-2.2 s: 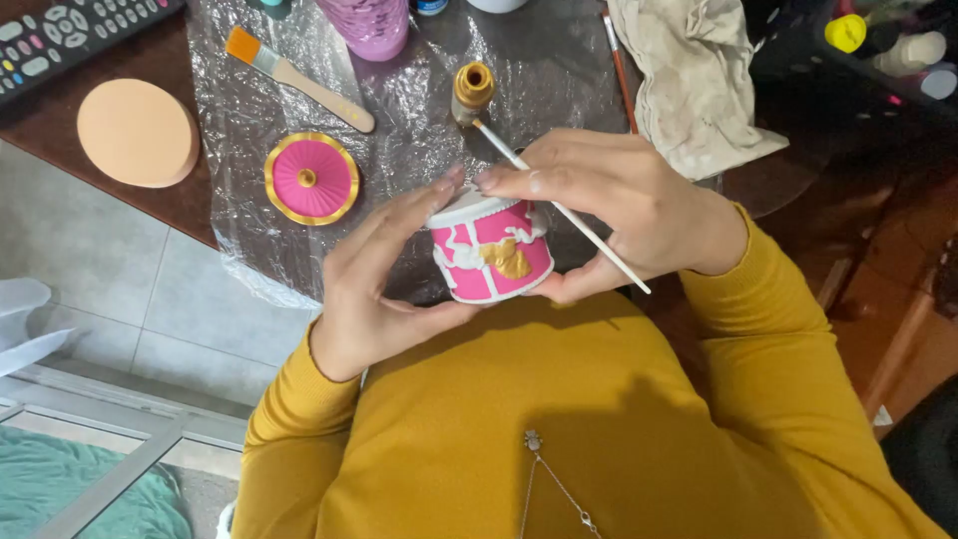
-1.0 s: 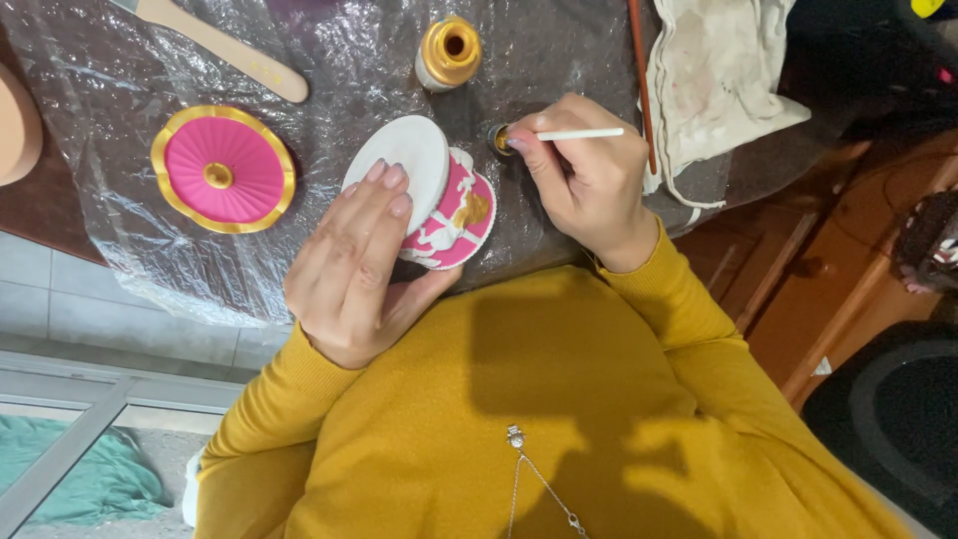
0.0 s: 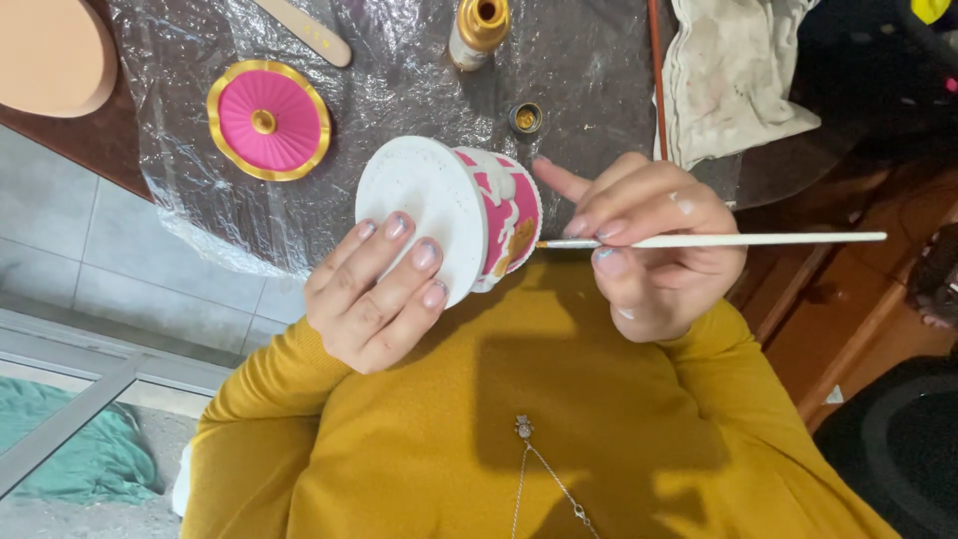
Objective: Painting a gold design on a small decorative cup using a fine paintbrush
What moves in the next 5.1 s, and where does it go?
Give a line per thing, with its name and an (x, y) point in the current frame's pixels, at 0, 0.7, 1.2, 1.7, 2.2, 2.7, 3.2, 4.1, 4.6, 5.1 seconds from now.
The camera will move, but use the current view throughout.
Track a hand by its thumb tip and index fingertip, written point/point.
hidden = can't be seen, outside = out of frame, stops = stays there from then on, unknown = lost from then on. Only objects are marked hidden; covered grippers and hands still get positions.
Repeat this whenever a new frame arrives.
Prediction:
fine white paintbrush: (711, 240) (720, 263) (719, 262) (721, 265) (717, 292) (691, 337) (690, 337) (686, 347) stops
left hand: (422, 286)/(435, 290) (445, 309)/(459, 311) (447, 310)/(464, 312) (449, 309)/(467, 312) (454, 309)/(471, 310) (457, 314)/(476, 314) stops
right hand: (605, 246)/(604, 239) (588, 251)/(588, 251) (587, 252)/(587, 248) (589, 254)/(587, 254) (588, 269)/(589, 259) (578, 287)/(578, 279) (573, 284)/(573, 279) (566, 297)/(572, 285) (567, 295)/(575, 284) (566, 303)/(573, 289)

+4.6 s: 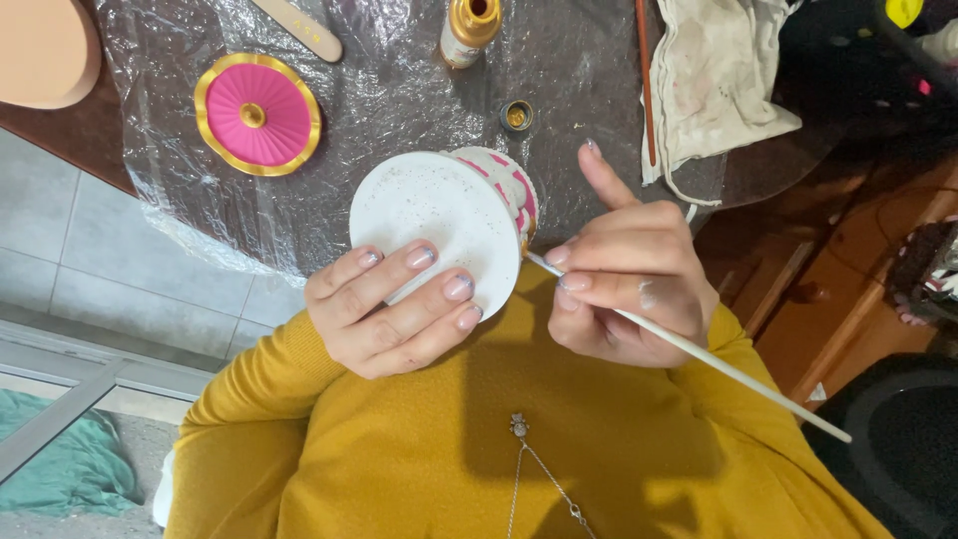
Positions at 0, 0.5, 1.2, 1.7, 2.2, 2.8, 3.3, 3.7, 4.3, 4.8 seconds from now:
fine white paintbrush: (686, 344) (683, 351) (669, 362) (712, 329) (695, 338) (709, 346) (711, 346) (710, 348) (705, 353) (699, 354)
left hand: (456, 311)/(475, 314) (459, 311)/(477, 314) (458, 311)/(473, 313) (431, 292)/(446, 294) (444, 297)/(462, 298) (454, 300)/(473, 301) (454, 300)/(473, 302) (454, 300)/(472, 301) (455, 300)/(474, 302) (447, 295)/(466, 296)
right hand: (567, 295)/(575, 285) (566, 303)/(573, 290) (555, 298)/(566, 294) (605, 293)/(608, 278) (578, 290)/(567, 273) (569, 279)/(565, 262) (578, 285)/(571, 265) (571, 285)/(564, 264) (569, 288)/(562, 267) (567, 290)/(557, 274)

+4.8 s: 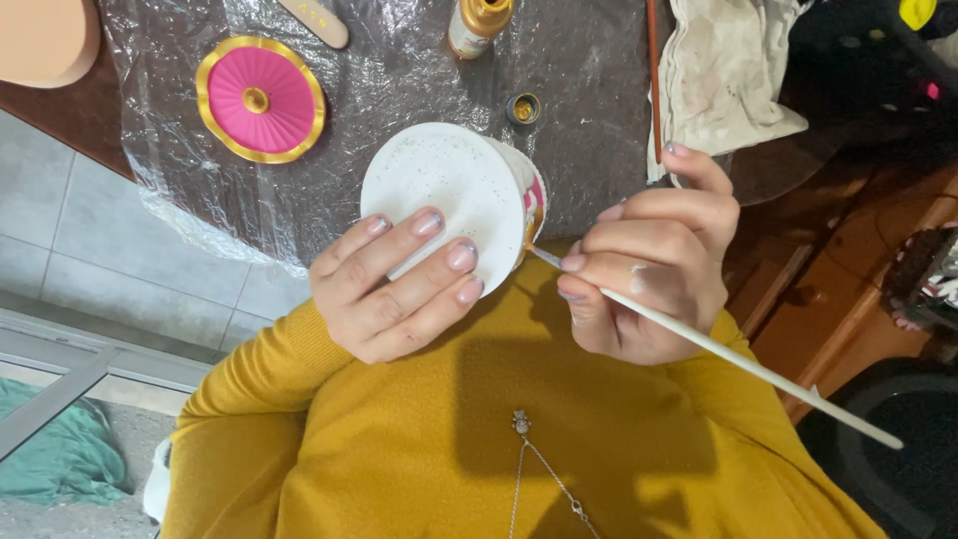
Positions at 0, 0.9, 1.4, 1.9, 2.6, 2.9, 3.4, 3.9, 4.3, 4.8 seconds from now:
pink and white decorative cup: (457, 205) (442, 176) (441, 175) (439, 184) stops
fine white paintbrush: (713, 346) (594, 122) (649, 132) (680, 308) (655, 306) (656, 301) (660, 300) (669, 289) (670, 297) (667, 298)
left hand: (453, 286)/(473, 287) (465, 248)/(420, 212) (468, 251)/(424, 216) (435, 259)/(457, 252) (438, 260)/(460, 254) (440, 261)/(462, 255) (438, 263)/(460, 257) (443, 256)/(451, 254) (438, 268)/(459, 262) (438, 269)/(458, 264)
right hand: (580, 280)/(568, 265) (530, 116)/(544, 121) (559, 121)/(566, 122) (574, 260)/(562, 253) (555, 257)/(540, 250) (559, 246)/(543, 245) (561, 257)/(542, 250) (566, 243)/(551, 242) (565, 255)/(555, 243) (558, 258)/(549, 246)

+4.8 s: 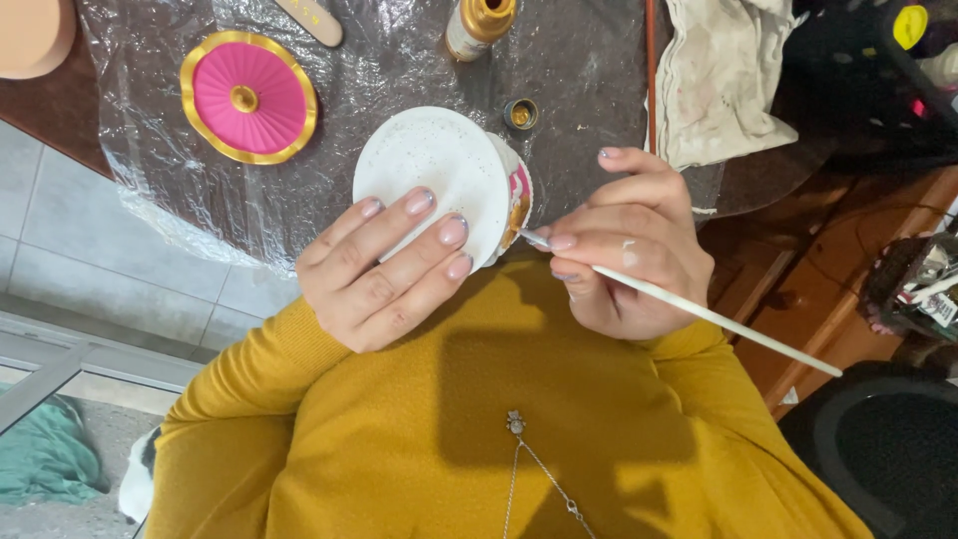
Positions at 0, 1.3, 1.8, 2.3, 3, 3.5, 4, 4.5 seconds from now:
pink and white decorative cup: (446, 187) (432, 165) (434, 163) (429, 161) (410, 165) stops
fine white paintbrush: (677, 301) (609, 121) (603, 127) (648, 218) (591, 206) (568, 221) stops
left hand: (441, 266)/(462, 263) (458, 236)/(429, 202) (458, 228)/(436, 190) (451, 224)/(440, 185) (430, 231)/(416, 201) stops
right hand: (568, 258)/(557, 246) (537, 117)/(542, 131) (529, 121)/(535, 128) (560, 201)/(560, 202) (539, 196)/(544, 199) (521, 205)/(523, 206) stops

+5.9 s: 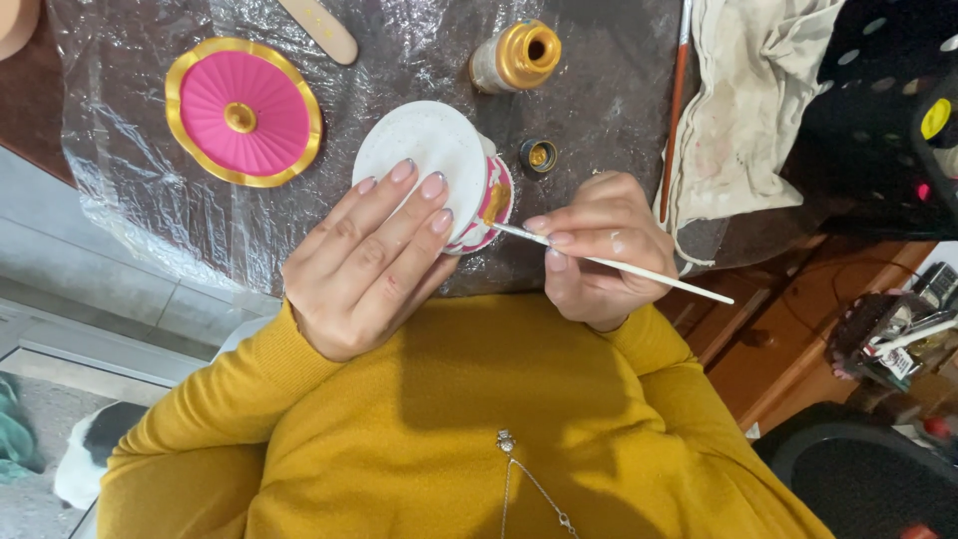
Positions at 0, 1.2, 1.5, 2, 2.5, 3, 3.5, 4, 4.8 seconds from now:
pink and white decorative cup: (437, 177) (439, 177) (439, 176) (440, 177) (439, 176) (438, 177) (438, 178) (435, 199) (457, 182)
fine white paintbrush: (608, 262) (625, 252) (621, 247) (631, 234) (623, 235) (621, 258) (611, 262) (779, 229) (670, 152)
left hand: (457, 253)/(446, 221) (457, 255)/(446, 224) (457, 252)/(443, 219) (461, 253)/(438, 221) (459, 255)/(436, 218) (459, 254)/(433, 217) (458, 254)/(435, 219) (448, 268)/(328, 206) (463, 221)/(397, 184)
right hand: (554, 243)/(551, 243) (572, 229)/(572, 233) (567, 224)/(565, 226) (578, 215)/(573, 216) (575, 216)/(574, 215) (563, 236)/(562, 234) (556, 238)/(553, 242) (729, 204)/(726, 202) (614, 138)/(616, 147)

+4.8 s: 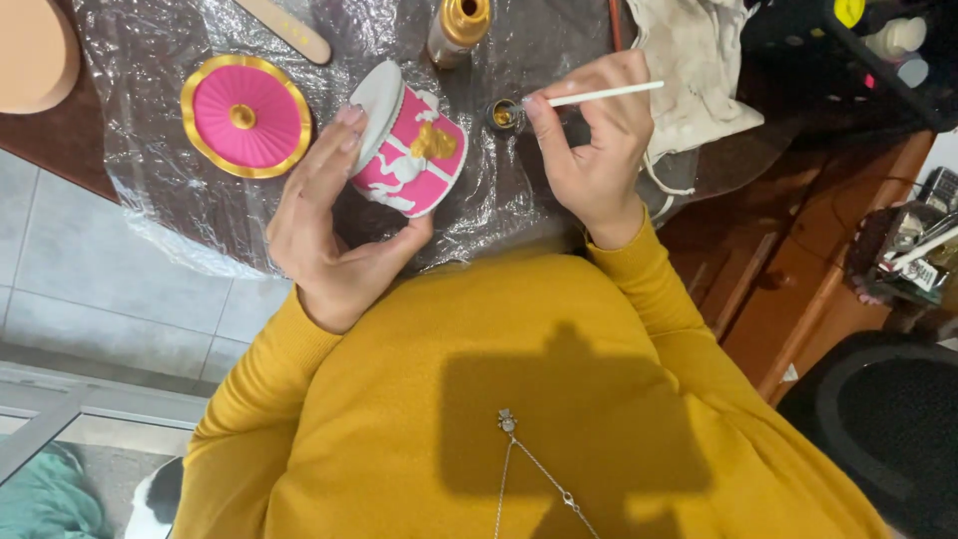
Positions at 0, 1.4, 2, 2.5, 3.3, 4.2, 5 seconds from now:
pink and white decorative cup: (404, 144) (370, 131) stops
fine white paintbrush: (585, 97) (538, 215) (524, 213) (520, 206) (531, 209) (529, 146) (523, 159)
left hand: (421, 185)/(348, 142) (403, 202)/(386, 163) (400, 197)/(385, 162) (397, 198)/(382, 159) (397, 201)/(376, 163) (406, 198)/(365, 163) (402, 199)/(362, 162)
right hand: (533, 93)/(542, 105) (474, 193)/(484, 184) (464, 190)/(480, 187) (460, 185)/(469, 179) (466, 194)/(477, 186) (466, 148)/(493, 147) (455, 162)/(483, 157)

